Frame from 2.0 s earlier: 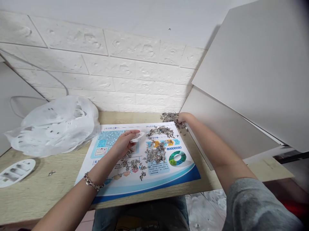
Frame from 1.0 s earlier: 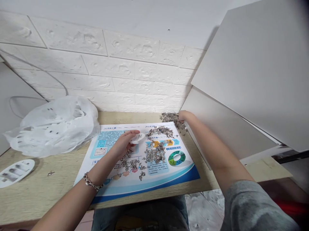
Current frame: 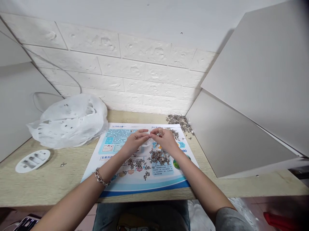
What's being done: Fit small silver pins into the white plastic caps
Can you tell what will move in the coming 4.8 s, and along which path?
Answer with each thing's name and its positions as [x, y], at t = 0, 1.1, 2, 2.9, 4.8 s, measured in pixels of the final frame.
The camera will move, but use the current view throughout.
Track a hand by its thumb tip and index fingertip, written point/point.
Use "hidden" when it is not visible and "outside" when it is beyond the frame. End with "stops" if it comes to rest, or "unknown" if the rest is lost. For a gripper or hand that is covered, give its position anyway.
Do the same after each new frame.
white slotted plastic cap: [147, 137] [147, 140] [148, 140] [160, 133] [161, 132]
left hand: [150, 136]/[153, 137] [147, 136]/[149, 136] [145, 138]/[149, 136] [130, 116]/[129, 112] unknown
right hand: [151, 135]/[150, 136] [188, 135]/[187, 135] [191, 138]/[191, 138] [161, 132]/[166, 135] [164, 129]/[169, 135]

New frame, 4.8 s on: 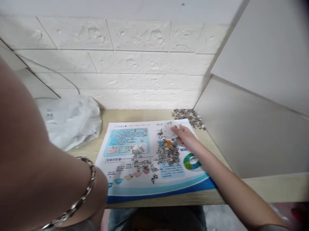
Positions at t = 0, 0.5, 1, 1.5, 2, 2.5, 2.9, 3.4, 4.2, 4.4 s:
white slotted plastic cap: [169, 130] [181, 116] [176, 99] [150, 119] [138, 127] [140, 129] [141, 132] [144, 135] stops
right hand: [172, 126]/[178, 132] [179, 117]/[180, 115] [176, 97]/[177, 93] [177, 105]/[175, 111] [191, 113]/[191, 114] [190, 109]/[190, 110] [190, 111]/[190, 112] [188, 109]/[188, 109] stops

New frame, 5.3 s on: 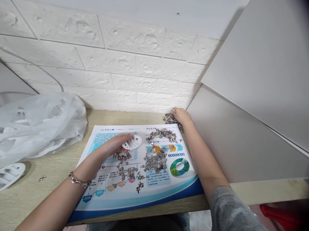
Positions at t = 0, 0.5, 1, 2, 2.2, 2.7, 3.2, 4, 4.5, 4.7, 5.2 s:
right hand: [174, 113]/[173, 112] [173, 114]/[173, 114] [172, 113]/[171, 113] [172, 114]/[170, 115] [173, 114]/[170, 114] [169, 116]/[169, 116] [171, 115]/[171, 116] [169, 114]/[170, 117] [172, 119]/[171, 120] [171, 116]/[171, 117] [180, 125]/[181, 126]

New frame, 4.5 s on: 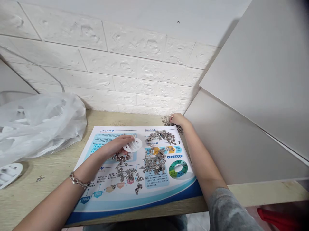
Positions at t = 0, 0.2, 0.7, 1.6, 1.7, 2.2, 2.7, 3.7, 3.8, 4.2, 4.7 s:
white slotted plastic cap: [133, 144] [133, 145] [132, 145] [133, 145] [133, 146] [134, 146] [134, 146] [134, 147] [134, 147] [138, 151] [143, 142]
left hand: [137, 138]/[135, 145] [137, 139]/[135, 146] [137, 139]/[134, 146] [136, 140]/[135, 147] [136, 140]/[135, 147] [137, 140]/[137, 146] [136, 141]/[137, 146] [138, 141]/[138, 146] [138, 141]/[137, 147] [137, 145]/[142, 146] [143, 154]/[145, 141]
right hand: [171, 121]/[170, 122] [170, 118]/[171, 119] [179, 127]/[180, 128] [183, 133]/[185, 132] [184, 134]/[186, 133] [187, 132]/[186, 134] [186, 131]/[186, 134] [191, 142]/[190, 141] [190, 142]/[190, 142] [168, 128]/[171, 133] [143, 146]/[140, 145]

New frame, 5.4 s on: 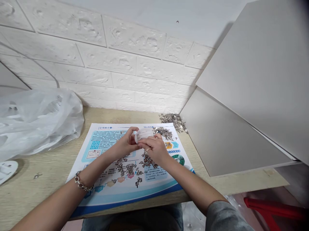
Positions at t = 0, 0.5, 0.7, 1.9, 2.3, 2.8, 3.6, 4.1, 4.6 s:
left hand: [144, 146]/[140, 134] [144, 145]/[140, 134] [144, 145]/[140, 134] [143, 144]/[139, 132] [143, 144]/[140, 133] [146, 143]/[140, 132] [146, 143]/[142, 133] [143, 140]/[142, 128] [142, 137]/[142, 127]
right hand: [140, 144]/[137, 144] [141, 142]/[138, 142] [141, 142]/[138, 142] [142, 141]/[138, 141] [141, 142]/[136, 141] [142, 140]/[138, 140] [142, 140]/[142, 141] [143, 139]/[144, 141] [149, 132]/[149, 137]

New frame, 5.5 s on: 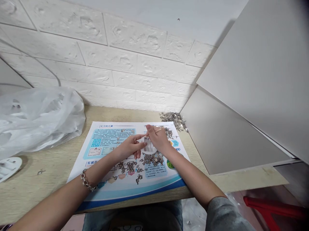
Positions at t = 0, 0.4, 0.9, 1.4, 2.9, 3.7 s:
thin wooden stick: [158, 131] [155, 135] [155, 140] [159, 141] [160, 138] [157, 146]
left hand: [149, 144]/[148, 135] [149, 147]/[151, 138] [148, 143]/[148, 135] [147, 143]/[147, 134] [149, 147]/[150, 137] [146, 154]/[149, 136]
right hand: [147, 125]/[148, 137] [144, 129]/[148, 141] [145, 139]/[143, 137] [148, 136]/[147, 135] [149, 135]/[148, 135] [151, 139]/[146, 139]

